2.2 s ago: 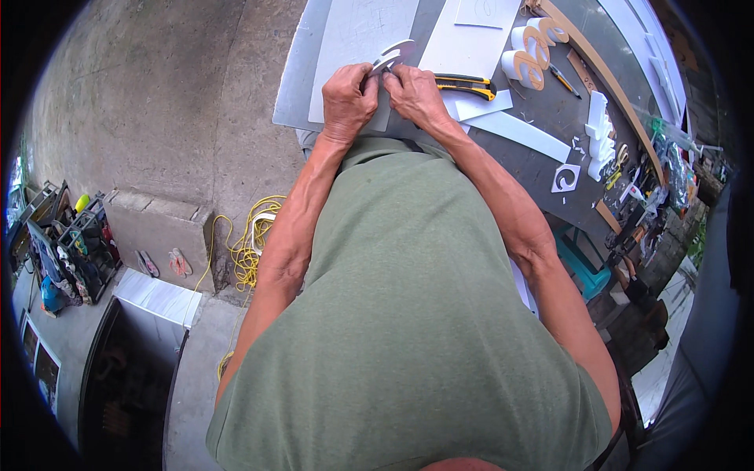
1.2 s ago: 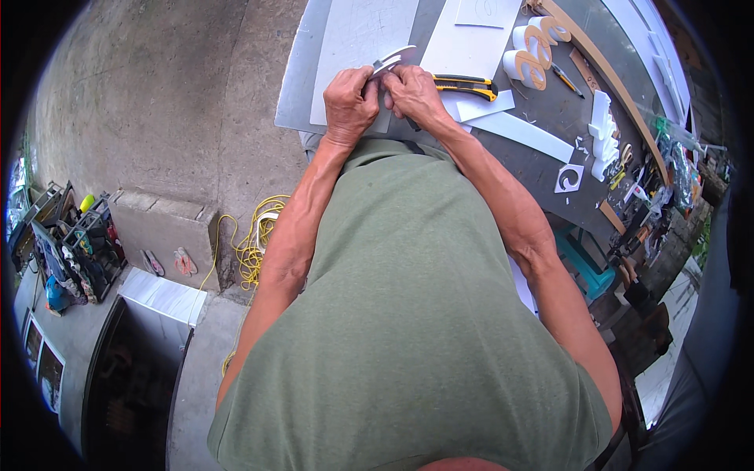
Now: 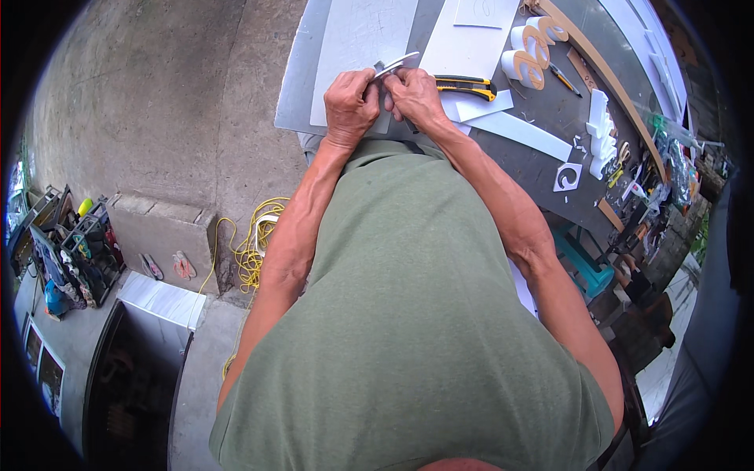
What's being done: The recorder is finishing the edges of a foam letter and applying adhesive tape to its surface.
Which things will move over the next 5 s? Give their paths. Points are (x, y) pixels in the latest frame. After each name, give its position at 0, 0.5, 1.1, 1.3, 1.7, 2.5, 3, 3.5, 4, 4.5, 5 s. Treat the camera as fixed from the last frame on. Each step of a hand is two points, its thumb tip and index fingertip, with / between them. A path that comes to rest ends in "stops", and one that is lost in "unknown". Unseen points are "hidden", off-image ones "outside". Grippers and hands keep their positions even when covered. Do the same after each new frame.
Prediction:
white foam letter e: (396, 64) (392, 65) (393, 62) (393, 58) (391, 56) (387, 55) (385, 51) (381, 48) (389, 54) (394, 59) (387, 77)
dark gray utility knife: (399, 105) (398, 107) (399, 107) (403, 109) (403, 104) (403, 109) (401, 104) (410, 100) (409, 105) (397, 89) (392, 108)
right hand: (389, 81)/(387, 100) (387, 80)/(388, 98) (389, 82)/(390, 101) (387, 80)/(387, 95) (386, 76)/(383, 92) (387, 79)/(386, 98) (385, 75)/(384, 93) (395, 71)/(390, 87) (395, 80)/(393, 95) (386, 76)/(389, 92) (385, 99)/(389, 116)

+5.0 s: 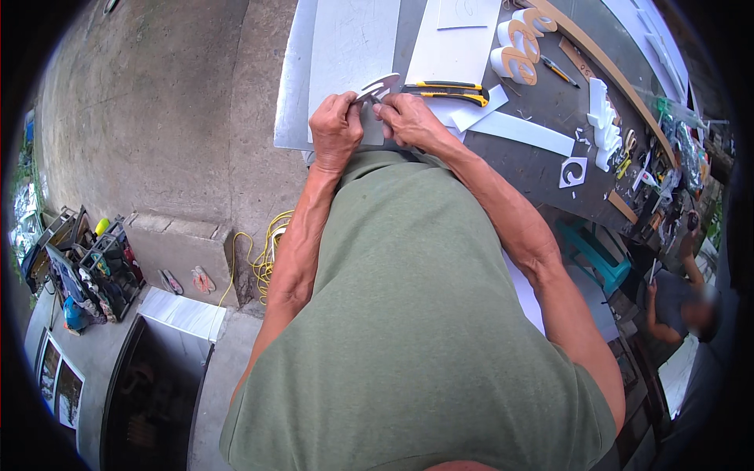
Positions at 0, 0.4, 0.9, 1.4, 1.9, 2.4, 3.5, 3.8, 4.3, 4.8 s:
white foam letter e: (377, 86) (335, 71) (352, 65) (372, 72) (394, 66) (376, 70) (376, 83) (381, 81) (379, 81) (383, 87)
dark gray utility knife: (385, 117) (441, 98) (437, 99) (431, 113) (438, 86) (419, 70) (383, 87) stops
yellow and black utility knife: (449, 91) (441, 85) (478, 73) stops
left hand: (356, 103)/(356, 97) (339, 99)/(339, 90) (356, 96)/(352, 85) (356, 97)/(348, 88) (368, 96)/(362, 73) (360, 85)/(357, 82) (368, 96)/(362, 96) (370, 93)/(365, 94) (371, 90)/(365, 93) (375, 89)/(369, 91)
right hand: (377, 108)/(383, 124) (444, 101)/(452, 95) (434, 100)/(434, 114) (422, 91)/(406, 101) (430, 64)/(413, 72) (414, 69)/(417, 68) (389, 92)/(396, 92) (390, 98)/(396, 97) (386, 93)/(394, 93) (389, 92)/(389, 92)

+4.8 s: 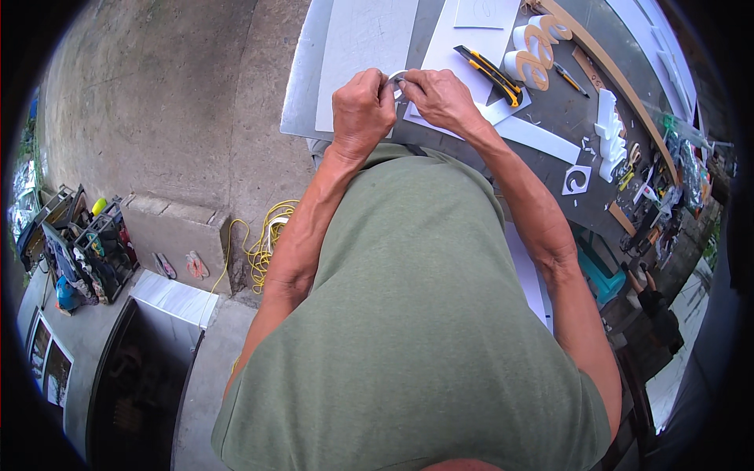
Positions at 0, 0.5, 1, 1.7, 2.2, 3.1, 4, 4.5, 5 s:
dark gray utility knife: (399, 82) (399, 83) hidden hidden (402, 88) (427, 116) (422, 116) (421, 114) (416, 122)
right hand: (402, 86)/(401, 86) (409, 93)/(412, 90) (402, 101)/(407, 98) (403, 92)/(406, 91) (404, 93)/(410, 97) (407, 91)/(404, 108) (404, 84)/(398, 100) (402, 86)/(399, 99) (394, 84)/(393, 101)

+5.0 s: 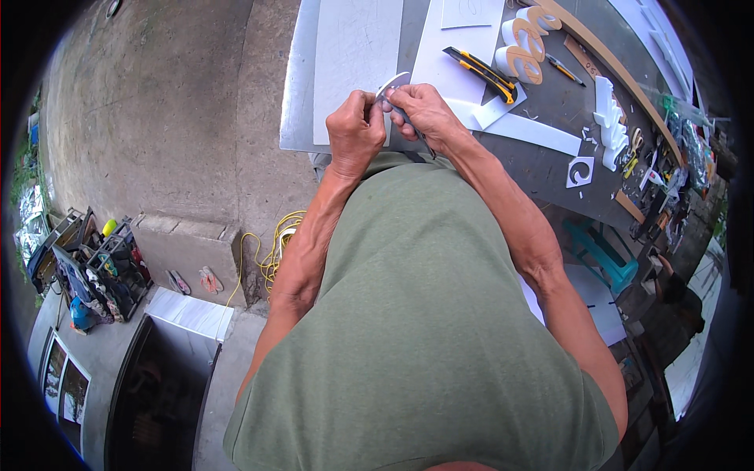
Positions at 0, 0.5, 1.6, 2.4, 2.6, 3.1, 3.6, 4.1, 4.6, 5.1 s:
dark gray utility knife: (411, 124) (412, 117) (411, 117) (415, 115) (416, 114) (406, 107) (411, 115) (417, 123) (410, 120) (404, 117)

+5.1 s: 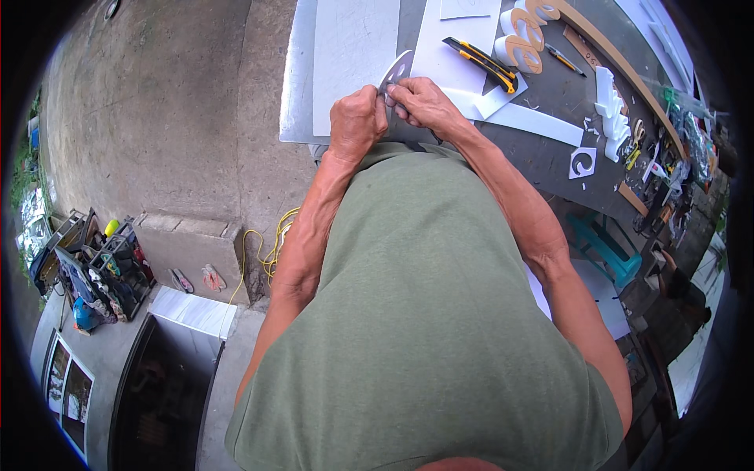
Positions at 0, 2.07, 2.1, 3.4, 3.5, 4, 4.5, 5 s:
white foam letter e: (396, 71) (405, 73) (404, 72) (412, 94) (410, 93) (405, 93) (415, 103) (396, 80)
dark gray utility knife: (405, 111) (445, 115) (449, 112) (463, 131) (463, 130) (462, 130) (461, 111) (447, 98)
left hand: (379, 96)/(374, 103) (386, 100)/(381, 110) (385, 100)/(381, 111) (363, 77)/(395, 60) (370, 79)/(392, 56) (382, 85)/(386, 69) (399, 90)/(402, 77) (394, 86)/(384, 74)
right hand: (388, 87)/(392, 105) (423, 93)/(431, 116) (430, 92)/(434, 116) (448, 130)/(434, 118) (445, 131)/(429, 116) (443, 146)/(436, 123) (449, 92)/(436, 92) (439, 93)/(446, 99)

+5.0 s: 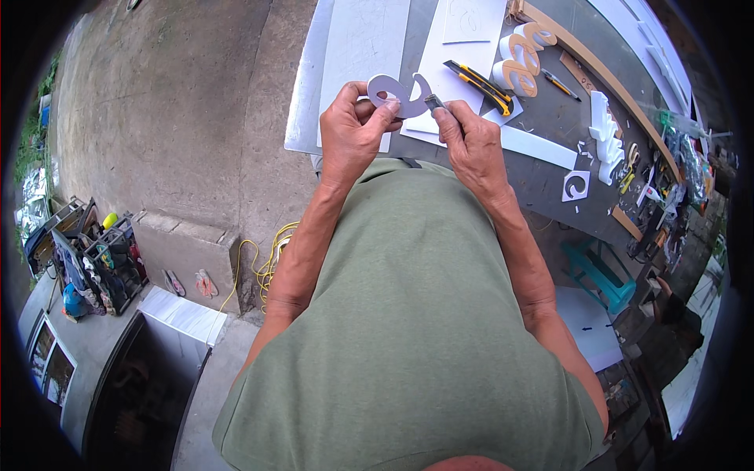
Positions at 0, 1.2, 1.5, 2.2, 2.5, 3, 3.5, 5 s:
dark gray utility knife: (444, 117) (429, 114) (432, 111) (441, 99) (419, 109) (428, 126) (427, 123) (430, 137)
left hand: (395, 103)/(387, 92) (405, 111)/(400, 112) (404, 106)/(399, 109) (390, 98)/(388, 97) (391, 98)/(388, 93) (402, 113)/(398, 108) (401, 111)/(396, 110) (400, 105)/(395, 101)
right hand: (437, 111)/(443, 118) (420, 107)/(423, 123) (426, 104)/(428, 122) (434, 90)/(442, 108) (415, 104)/(425, 118) (420, 104)/(424, 121) (415, 105)/(421, 122) (410, 105)/(408, 123)

